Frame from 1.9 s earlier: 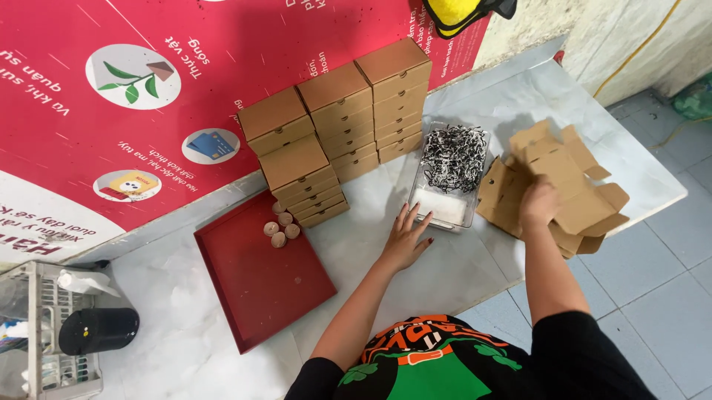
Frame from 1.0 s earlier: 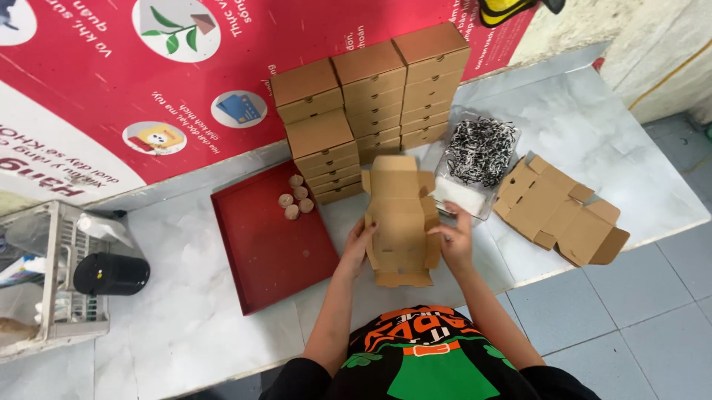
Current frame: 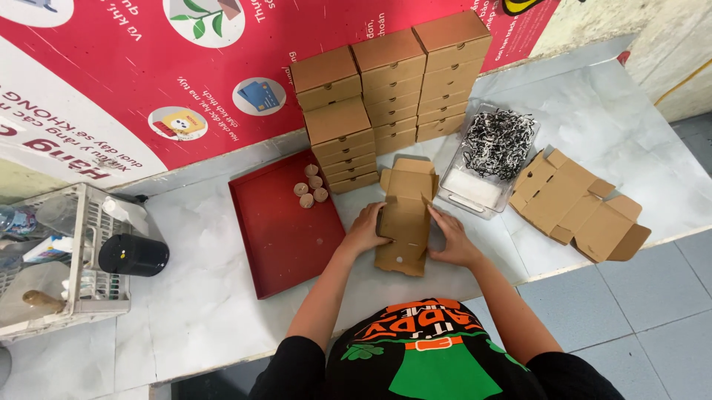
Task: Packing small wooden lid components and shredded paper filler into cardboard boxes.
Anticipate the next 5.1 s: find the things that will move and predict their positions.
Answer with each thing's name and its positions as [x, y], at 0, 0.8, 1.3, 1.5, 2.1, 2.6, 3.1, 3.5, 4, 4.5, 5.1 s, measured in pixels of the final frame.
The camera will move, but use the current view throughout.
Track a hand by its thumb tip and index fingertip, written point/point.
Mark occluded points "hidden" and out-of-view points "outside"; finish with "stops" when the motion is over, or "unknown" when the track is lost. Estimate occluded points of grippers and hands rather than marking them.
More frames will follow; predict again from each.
brown folding cardboard box: [405, 220] [408, 218] [409, 206] [406, 202] [410, 193] [414, 184] stops
clear plastic tub of shredded paper: [489, 159] [489, 159] [489, 159] [489, 159] [487, 164] [478, 185] stops
tuft of black and white shredded paper: hidden hidden hidden hidden hidden hidden hidden [512, 161] [535, 115] [422, 173] [409, 197]
left hand: [391, 244]/[385, 202] [384, 266]/[384, 203] [391, 241]/[388, 207] [393, 242]/[392, 236] [393, 226]/[392, 222] [412, 213]/[410, 193] [478, 194]/[482, 170] [480, 187]/[481, 157] [481, 211]/[479, 193] [400, 191]/[406, 178] [402, 202]/[405, 192]
right hand: [430, 250]/[430, 207] [424, 246]/[431, 201] [427, 236]/[431, 207] [422, 237]/[421, 232] [456, 217]/[460, 201] [476, 194]/[480, 165] [485, 186]/[487, 179] [512, 167]/[512, 162] [530, 133]/[528, 125] [434, 173]/[428, 169] [432, 198]/[427, 184]

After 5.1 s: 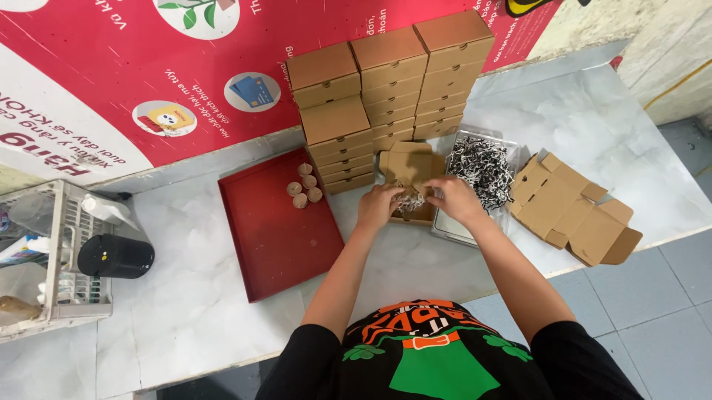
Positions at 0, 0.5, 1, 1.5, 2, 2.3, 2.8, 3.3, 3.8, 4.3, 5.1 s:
tuft of black and white shredded paper: hidden hidden hidden [493, 153] [491, 156] [523, 143] [470, 149] [412, 174] [416, 203] [408, 202] [414, 203]
left hand: [400, 203]/[403, 192] [428, 210]/[428, 203] [478, 212]/[477, 198] [477, 201]/[469, 195] [472, 191]/[473, 187] [462, 203]/[465, 201] [432, 205]/[440, 184] [399, 185]/[401, 178] [396, 206]/[399, 191] [423, 225]/[417, 213] [419, 211]/[420, 199]
right hand: [431, 200]/[426, 185] [475, 204]/[476, 186] [488, 185]/[487, 179] [516, 151]/[515, 146] [511, 154]/[512, 153] [549, 137]/[550, 135] [489, 138]/[490, 130] [431, 165]/[430, 161] [454, 181]/[448, 174] [464, 212]/[466, 177] [480, 204]/[479, 200]

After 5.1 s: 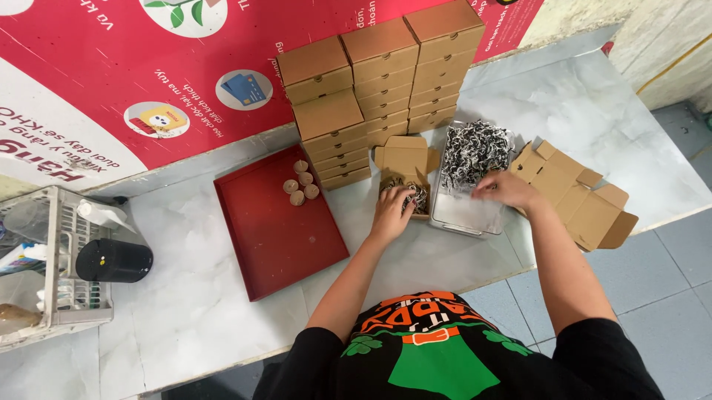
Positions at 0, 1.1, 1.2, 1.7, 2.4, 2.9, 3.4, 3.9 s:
tuft of black and white shredded paper: [409, 197] [394, 202] stops
small clear plastic bag: [473, 207] [468, 212] [470, 211] [474, 177] [391, 194] [345, 211] [318, 245] [278, 241]
left hand: [414, 204]/[414, 193] [452, 216]/[448, 212] [453, 217]/[449, 212] [458, 206]/[436, 166] [382, 191]/[376, 167] [340, 211]/[331, 198] [320, 253]/[311, 244] [268, 250]/[264, 247]
right hand: [474, 194]/[473, 191] [466, 202]/[466, 199] [469, 199]/[466, 195] [490, 173]/[483, 169] [409, 194]/[406, 187] [356, 221]/[357, 207] [326, 245]/[323, 239] [282, 217]/[275, 197]

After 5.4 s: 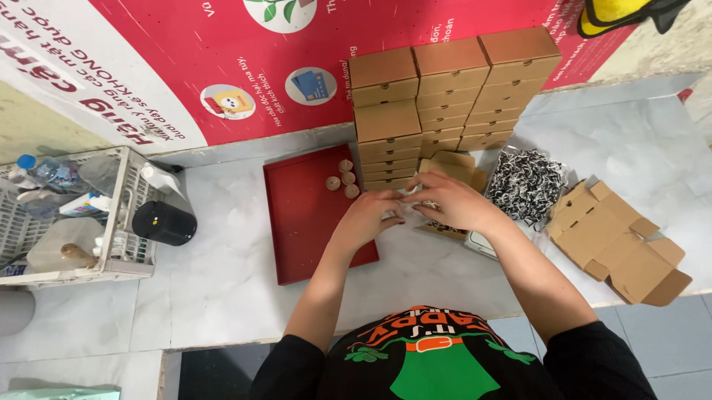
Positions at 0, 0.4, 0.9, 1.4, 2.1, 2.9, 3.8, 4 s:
brown folding cardboard box: [449, 187] [449, 187] [449, 187] [449, 187] [480, 199] [489, 205] [475, 209] [471, 206]
small clear plastic bag: [407, 207] [432, 199] [460, 207] [450, 208] [478, 217] [486, 217] [475, 221] hidden
small round wooden lid: hidden [433, 207] [465, 211] [450, 212] [474, 224] [480, 222] hidden hidden
left hand: [403, 226]/[400, 218] [422, 202]/[415, 198] [443, 207]/[440, 207] [432, 201]/[428, 199] [452, 218]/[446, 197] [479, 247]/[456, 187] [469, 228]/[441, 178] [465, 227]/[438, 178]
right hand: [424, 214]/[405, 206] [449, 220]/[449, 202] [486, 218]/[483, 216] [470, 218]/[472, 219] [501, 229]/[514, 206] [544, 205]/[544, 196] [530, 209]/[519, 182] [498, 219]/[514, 182]

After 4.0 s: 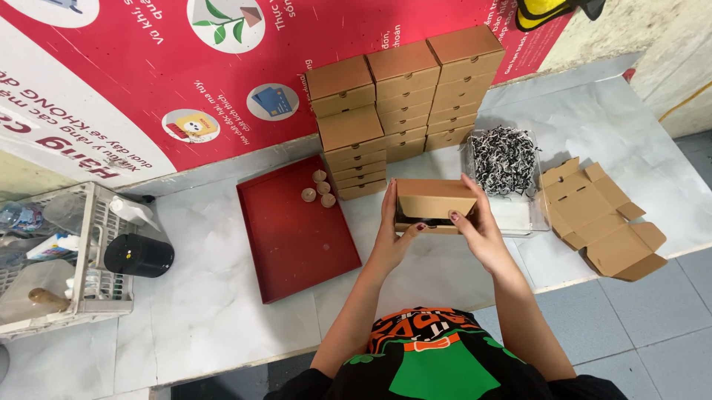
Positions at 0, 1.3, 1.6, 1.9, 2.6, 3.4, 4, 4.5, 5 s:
brown folding cardboard box: [434, 204] [342, 120] [342, 117] stops
brown folding cardboard box: [600, 218] [600, 218] [600, 218] [600, 218] [600, 215] [649, 149] [423, 223] [426, 213] [427, 215]
clear plastic tub of shredded paper: [505, 181] [505, 181] [505, 181] [505, 181] [508, 174] [510, 159] stops
left hand: [425, 225]/[394, 181] [327, 142]/[305, 124] [329, 142]/[303, 124] [357, 185]/[327, 170] [488, 235]/[476, 229] [483, 205]/[486, 191] [376, 233]/[375, 222] [390, 237]/[392, 224] [404, 248]/[404, 209]
right hand: [454, 214]/[466, 177] [354, 145]/[360, 103] [357, 143]/[367, 97] [434, 183]/[445, 159] [548, 225]/[563, 215] [631, 193]/[633, 187] [456, 242]/[447, 232] [455, 237]/[458, 214] [439, 248]/[453, 207]

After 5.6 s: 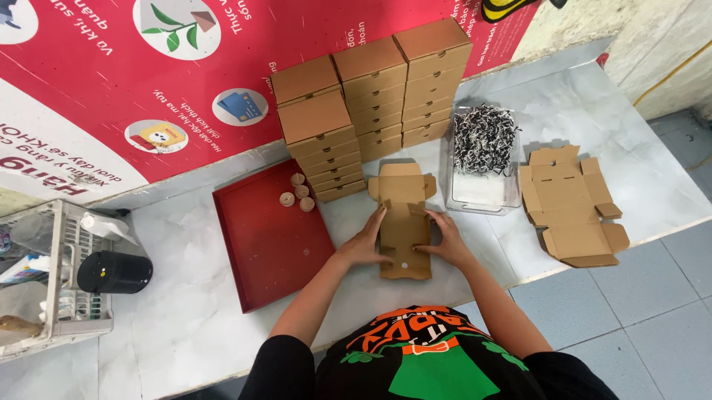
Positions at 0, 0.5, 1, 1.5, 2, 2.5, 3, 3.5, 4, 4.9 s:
brown folding cardboard box: [404, 222] [404, 219] [402, 205] [401, 195] [404, 189] stops
clear plastic tub of shredded paper: [483, 158] [483, 158] [483, 158] [480, 157] [476, 195] [475, 206] stops
tuft of black and white shredded paper: hidden hidden hidden hidden hidden hidden hidden hidden [486, 193] [513, 143]
left hand: [392, 263]/[384, 206] [391, 269]/[390, 218] [393, 246]/[392, 242] [388, 234]/[384, 231] [433, 225]/[392, 195] [427, 223]/[395, 192] [458, 207]/[462, 182] [475, 239]/[480, 225] [479, 224]/[477, 206] [486, 226]/[482, 204]
right hand: [416, 251]/[424, 210] [422, 238]/[426, 210] [420, 240]/[420, 236] [453, 216]/[460, 195] [439, 238]/[442, 222] [444, 249]/[446, 231] [460, 235]/[457, 223] [479, 203]/[483, 179] [483, 190]/[484, 185] [538, 129]/[539, 132]

